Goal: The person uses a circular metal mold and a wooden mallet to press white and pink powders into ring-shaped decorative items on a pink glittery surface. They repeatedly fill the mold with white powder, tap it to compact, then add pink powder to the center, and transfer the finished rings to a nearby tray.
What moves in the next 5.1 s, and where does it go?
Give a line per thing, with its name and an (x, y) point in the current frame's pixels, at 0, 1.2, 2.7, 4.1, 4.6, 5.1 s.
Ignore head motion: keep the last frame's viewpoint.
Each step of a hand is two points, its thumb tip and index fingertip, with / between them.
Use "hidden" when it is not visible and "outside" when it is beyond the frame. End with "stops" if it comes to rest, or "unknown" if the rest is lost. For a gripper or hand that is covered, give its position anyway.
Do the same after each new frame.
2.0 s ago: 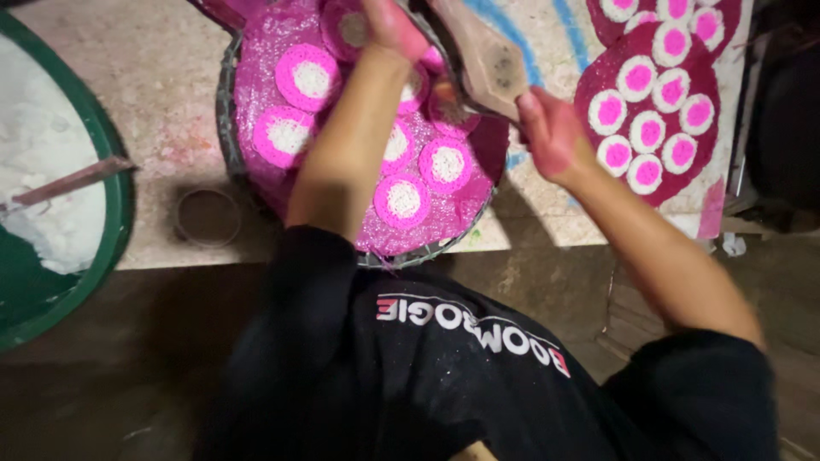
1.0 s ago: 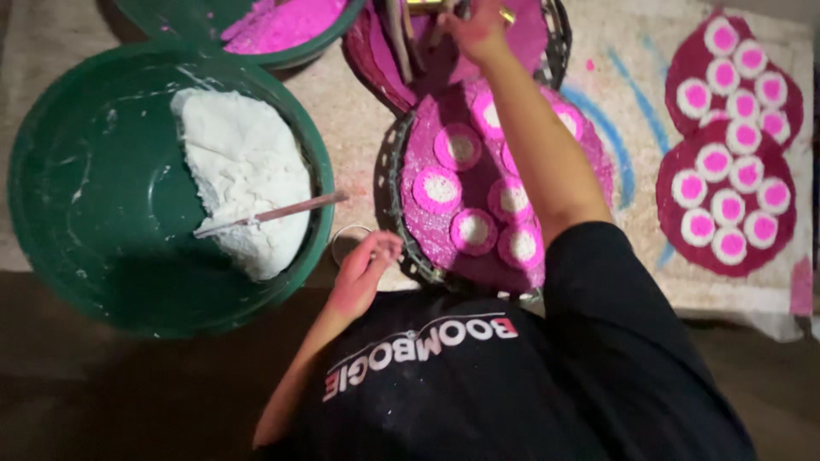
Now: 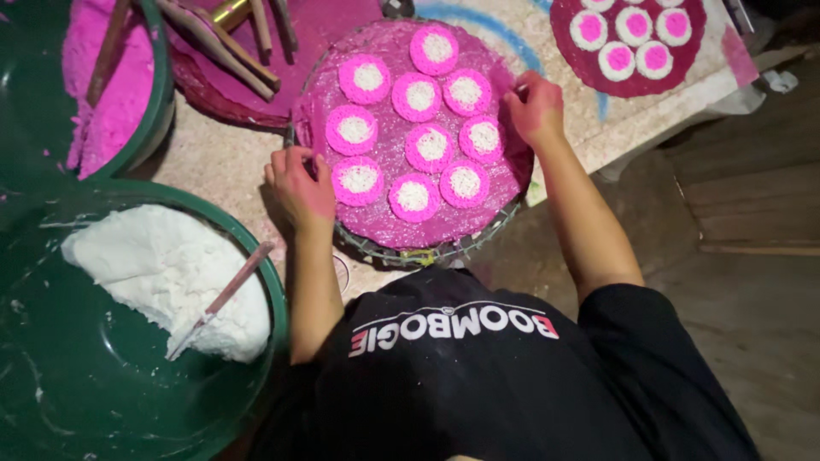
wooden dough press with brass nozzle: (272, 19) (272, 19) (272, 19) (272, 19) outside (430, 32)
pink mat with ten pink-rimmed dough rounds: (410, 132) (677, 15) (597, 41) stops
thin white ring mold: (333, 273) (333, 273) (345, 249) (402, 158) (402, 158) (379, 176)
left hand: (320, 156)/(310, 154) outside (321, 254)/(314, 244) (361, 246)/(359, 252) (337, 265)/(334, 262) (355, 171)/(339, 170)
right hand: (507, 94)/(517, 83) outside (464, 92)/(462, 77) outside outside outside/(418, 44)

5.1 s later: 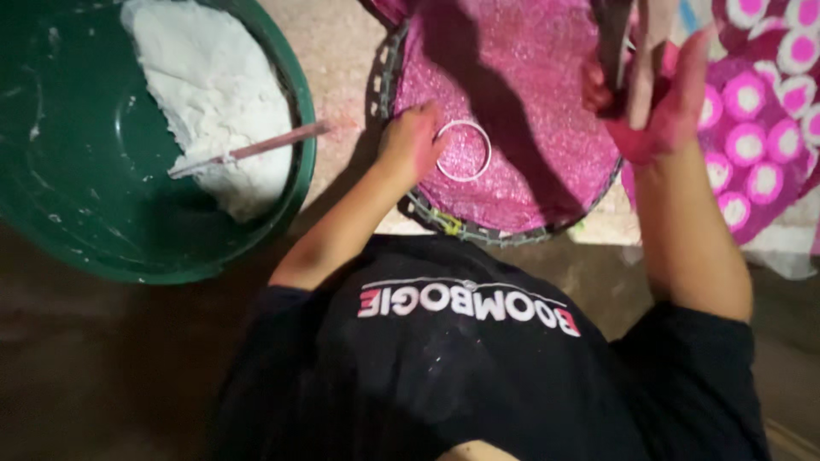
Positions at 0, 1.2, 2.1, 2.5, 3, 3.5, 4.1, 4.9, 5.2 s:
wooden dough press with brass nozzle: (638, 51) (460, 110) (497, 110) (642, 126) (645, 148) (643, 149) (651, 153) (493, 306) (360, 382)
thin white ring mold: (461, 150) (451, 141) (451, 141) (458, 141) (456, 146) (448, 149) (438, 145) (458, 43) (458, 43)
left hand: (450, 131)/(436, 120) (374, 37)/(384, 58) (415, 36)/(425, 50) (437, 147)/(438, 101) (436, 162)/(446, 125) (441, 163)/(451, 127) (452, 183)/(450, 108) (494, 331)/(524, 254) (345, 367)/(357, 325)
right hand: (699, 41)/(613, 56) (502, 126)/(514, 151) (545, 122)/(558, 151) (673, 180)/(619, 189) (661, 208)/(607, 200) (653, 214)/(599, 208) (654, 218)/(602, 210) (566, 306)/(580, 241) (431, 397)/(449, 321)

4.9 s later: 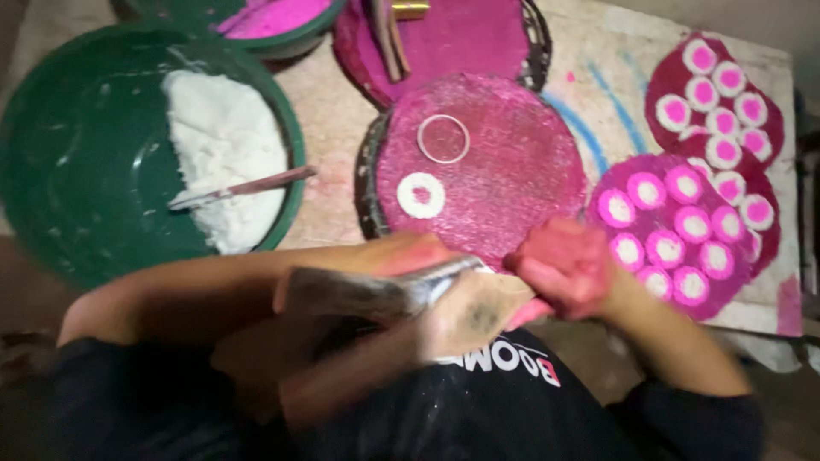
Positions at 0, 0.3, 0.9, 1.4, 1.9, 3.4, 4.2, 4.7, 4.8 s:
wooden dough press with brass nozzle: (442, 314) (312, 364) outside outside outside (0, 109) outside outside outside
wooden spatula with white dough on its tip: (243, 188) (243, 188) (193, 178) (153, 171) (130, 51) (9, 139) outside outside outside
left hand: (440, 334)/(468, 268) (303, 354)/(319, 320) outside outside outside (39, 156)/(12, 88) outside outside outside
right hand: (504, 314)/(515, 258) (365, 360)/(392, 308) (113, 90)/(104, 80) (180, 158)/(160, 133) (156, 74)/(150, 67) (24, 134)/(46, 121) outside outside outside

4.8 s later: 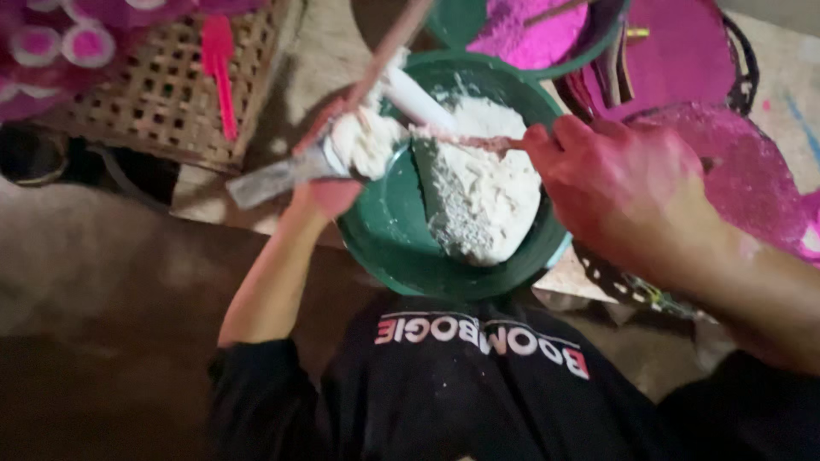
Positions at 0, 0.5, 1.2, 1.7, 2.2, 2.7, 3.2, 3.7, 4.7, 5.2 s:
wooden dough press with brass nozzle: (352, 134) (411, 148) (409, 143) (369, 120) (388, 113) (414, 110) (408, 112) (370, 99) (564, 238) outside
round woven tray with pink liner: (705, 192) (705, 192) (705, 192) (705, 192) (705, 192) (705, 192) (705, 192) (705, 192) (705, 192) outside
wooden spatula with white dough on its tip: (493, 143) (453, 174) (456, 165) (438, 112) (458, 119) (476, 125) (493, 109) (492, 169) (547, 180) (547, 180)
left hand: (377, 152)/(355, 92) (421, 166)/(411, 108) (414, 162)/(407, 93) (393, 129)/(365, 83) (417, 111)/(381, 56) (422, 113)/(371, 39) (419, 117)/(373, 42) (383, 150)/(388, 132) (519, 238)/(533, 210) (660, 177)/(671, 141)
right hand: (565, 150)/(550, 134) (495, 191)/(480, 172) (519, 193)/(503, 163) (502, 158)/(487, 125) (485, 165)/(473, 136) (505, 163)/(488, 145) (516, 147)/(512, 115) (511, 167)/(522, 114) (636, 294)/(641, 178) outside

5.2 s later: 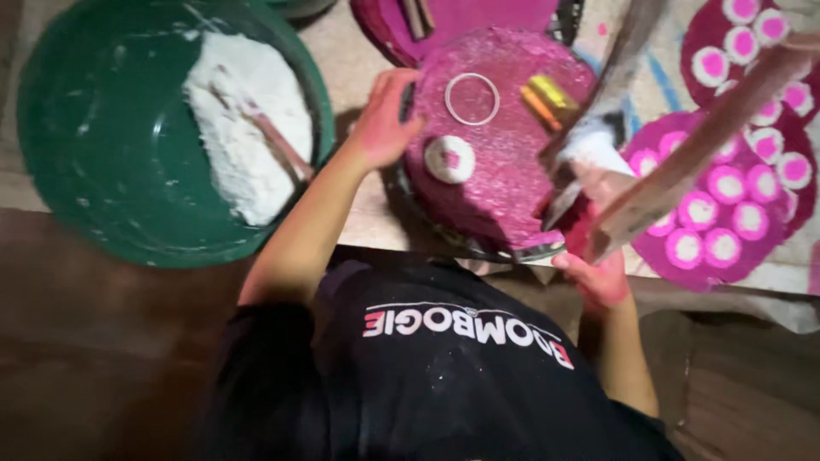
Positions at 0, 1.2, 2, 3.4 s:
wooden dough press with brass nozzle: (609, 160) (628, 161) (528, 146) (480, 132)
round woven tray with pink liner: (500, 143) (487, 125) stops
thin white ring mold: (471, 99) (441, 153) (455, 162) (455, 162)
left hand: (418, 118)/(414, 76) (440, 189)/(444, 179) (418, 96)/(444, 69) (373, 60)/(409, 72)
right hand: (556, 260)/(578, 189) (590, 252)/(589, 189) (598, 175)/(562, 207) (520, 160)/(507, 175)

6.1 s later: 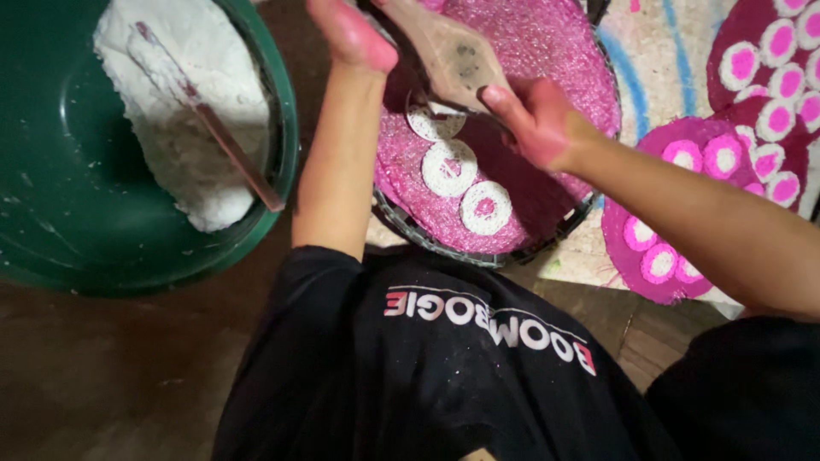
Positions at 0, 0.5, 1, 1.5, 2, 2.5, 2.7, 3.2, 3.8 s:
wooden dough press with brass nozzle: (455, 61) (576, 70) (657, 166) (639, 198) (623, 171) (592, 164) (527, 136) (427, 97) (431, 86)
thin white ring mold: (436, 113) (436, 113) (434, 93) (432, 42) (414, 117) (422, 126) (419, 134) stops
right hand: (488, 93)/(485, 104) (620, 111)/(593, 151) (677, 243)/(612, 201) (645, 268)/(573, 234) (635, 229)/(565, 209) (614, 224)/(546, 211) (568, 185)/(519, 214) (475, 112)/(483, 127) (475, 103)/(483, 116)

